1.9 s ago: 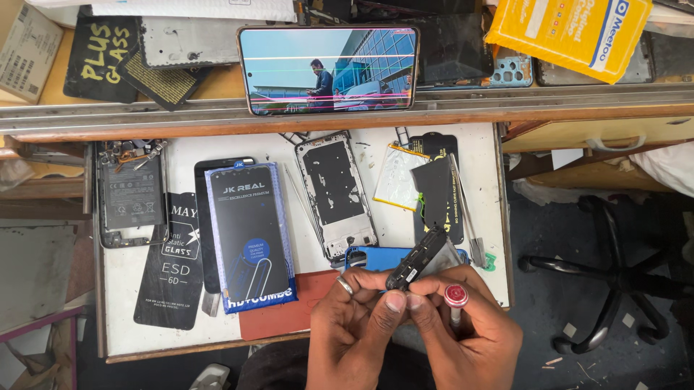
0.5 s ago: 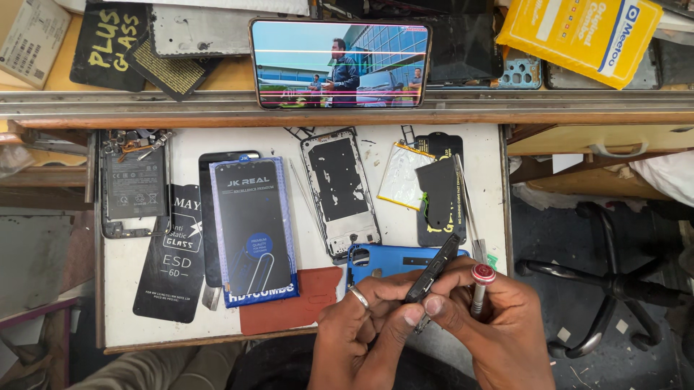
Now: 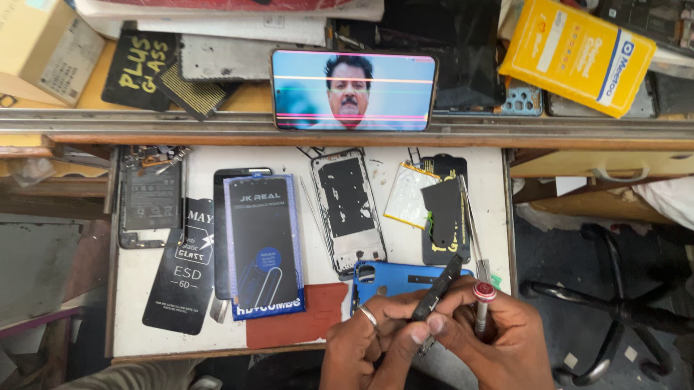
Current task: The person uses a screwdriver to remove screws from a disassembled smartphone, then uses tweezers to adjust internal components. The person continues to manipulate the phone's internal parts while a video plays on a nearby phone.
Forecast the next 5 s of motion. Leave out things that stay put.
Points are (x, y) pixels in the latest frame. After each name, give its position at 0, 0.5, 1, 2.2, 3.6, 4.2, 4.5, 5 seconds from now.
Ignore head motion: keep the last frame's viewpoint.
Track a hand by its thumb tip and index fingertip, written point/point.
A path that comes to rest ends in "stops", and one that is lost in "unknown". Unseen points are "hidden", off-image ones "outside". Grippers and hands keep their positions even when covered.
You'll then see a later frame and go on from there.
disassembled smartphone chassis with circuit board: (447, 320) (440, 330) (432, 339) (430, 343) (436, 331) (433, 323) (425, 315) (416, 326)
silver precision screwdriver with red cap: (481, 311) (481, 310) (524, 363) (488, 369) (453, 335) (464, 331) (454, 328) (637, 352)
left hand: (420, 324)/(422, 314) (412, 322)/(412, 303) (392, 312)/(389, 302) (397, 324)/(389, 309) (403, 323)/(396, 303) (398, 320)/(394, 306) (382, 308)/(384, 296) (378, 307)/(377, 287)
right hand: (432, 323)/(436, 320) (430, 321)/(442, 318) (528, 341)/(532, 296) (487, 371)/(465, 335) (507, 335)/(467, 318) (508, 309)/(464, 287) (448, 320)/(429, 306) (562, 318)/(579, 277)

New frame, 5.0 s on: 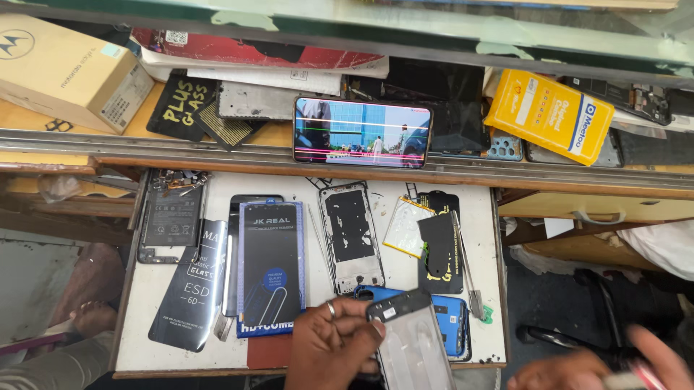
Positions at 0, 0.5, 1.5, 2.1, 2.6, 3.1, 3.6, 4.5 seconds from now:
disassembled smartphone chassis with circuit board: (413, 350) (423, 334) (447, 382) outside (373, 369) stops
silver precision screwdriver with red cap: (618, 381) (518, 370) (522, 378) outside (540, 348) (490, 338) (484, 336) (437, 343)
left hand: (378, 330)/(377, 312) (364, 309)/(359, 292) (436, 384)/(438, 361) (410, 359)/(419, 340) (378, 322)/(383, 327) (375, 317)/(383, 329) (378, 318)/(383, 328) (381, 320)/(387, 318)
right hand: (548, 348)/(563, 310) (520, 375)/(489, 353) (474, 359)/(483, 341) (559, 336)/(553, 330) (520, 346)/(569, 320) (472, 335)/(504, 326) (466, 333)/(500, 325) (422, 331)/(428, 325)

